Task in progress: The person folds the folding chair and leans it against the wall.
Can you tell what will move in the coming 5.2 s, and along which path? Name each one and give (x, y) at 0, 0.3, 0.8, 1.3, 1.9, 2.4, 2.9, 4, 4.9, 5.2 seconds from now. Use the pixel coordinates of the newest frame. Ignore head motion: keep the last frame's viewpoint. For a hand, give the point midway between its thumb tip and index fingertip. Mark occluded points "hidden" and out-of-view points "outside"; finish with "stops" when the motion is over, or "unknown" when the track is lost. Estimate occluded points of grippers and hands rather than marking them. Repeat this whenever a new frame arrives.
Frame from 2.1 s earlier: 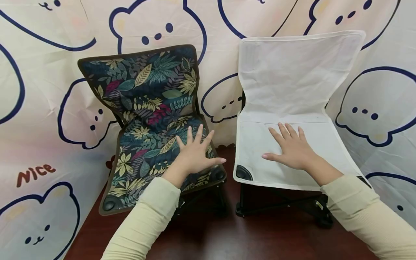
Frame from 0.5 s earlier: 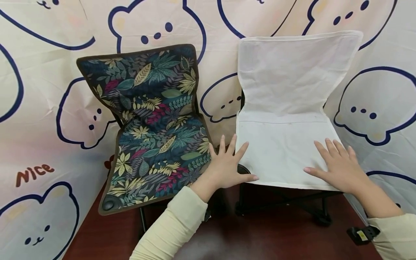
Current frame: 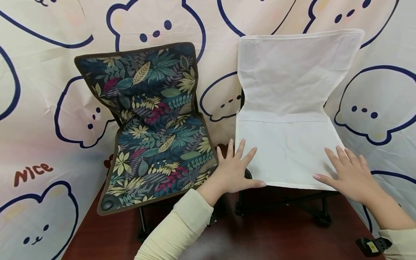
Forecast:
right hand: (318, 162) (323, 165) (332, 171) (334, 176) (334, 179) (337, 182) (338, 182) (349, 180) stops

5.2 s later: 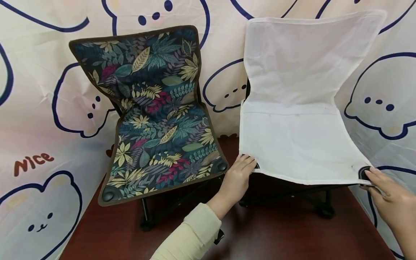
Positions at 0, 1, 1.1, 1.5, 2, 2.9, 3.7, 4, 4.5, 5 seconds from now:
white folding chair: (294, 113) (294, 113) (293, 113) (292, 113) (290, 113) (289, 114) (288, 114) (287, 115) stops
left hand: (249, 166) (252, 161) (252, 160) (253, 158) (254, 155) (257, 152) (257, 150) stops
right hand: (361, 176) (358, 170) (357, 169) (353, 165) (351, 161) (347, 158) (342, 154) (339, 152) (335, 149) (332, 149)

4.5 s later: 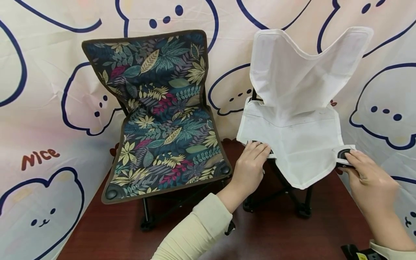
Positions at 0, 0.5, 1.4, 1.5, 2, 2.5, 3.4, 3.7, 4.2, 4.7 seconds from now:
right hand: (340, 156) (338, 156) (331, 152) (330, 152) (326, 150) (323, 148) (317, 145) (315, 145) (314, 144) (312, 143)

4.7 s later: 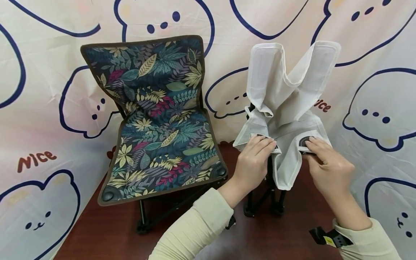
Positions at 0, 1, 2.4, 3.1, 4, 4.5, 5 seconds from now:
left hand: (267, 145) (271, 144) (271, 145) (269, 148) (263, 170) (254, 177) (250, 182)
right hand: (304, 144) (293, 143) (293, 143) (297, 147) (305, 160) (295, 169) (287, 178)

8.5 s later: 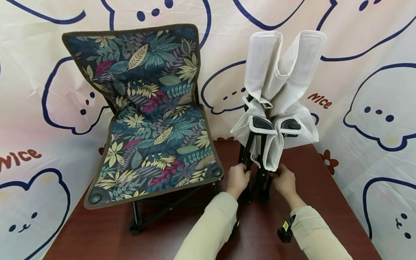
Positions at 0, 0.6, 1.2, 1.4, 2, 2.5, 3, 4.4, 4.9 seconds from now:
white folding chair: (271, 113) (269, 108) (266, 104) (266, 104) (264, 99) (263, 96) (263, 94) (264, 97) (264, 97)
left hand: (244, 170) (243, 165) (242, 161) (243, 159) (242, 153) (242, 150) (242, 147) (249, 161) (249, 164)
right hand: (269, 173) (266, 167) (265, 164) (266, 163) (264, 156) (262, 151) (261, 147) (264, 160) (268, 161)

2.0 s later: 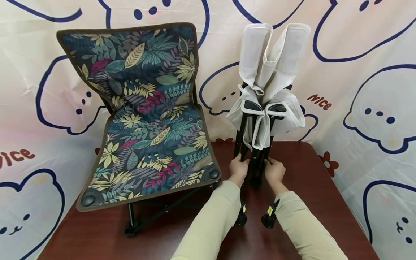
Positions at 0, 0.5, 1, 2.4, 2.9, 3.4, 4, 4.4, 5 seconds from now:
left hand: (240, 155) (241, 151) (240, 148) (247, 163) (247, 165) (247, 170) (225, 173) (212, 174) (192, 176)
right hand: (262, 157) (261, 152) (260, 149) (263, 161) (266, 163) (263, 165) (251, 169) (241, 173) (232, 175)

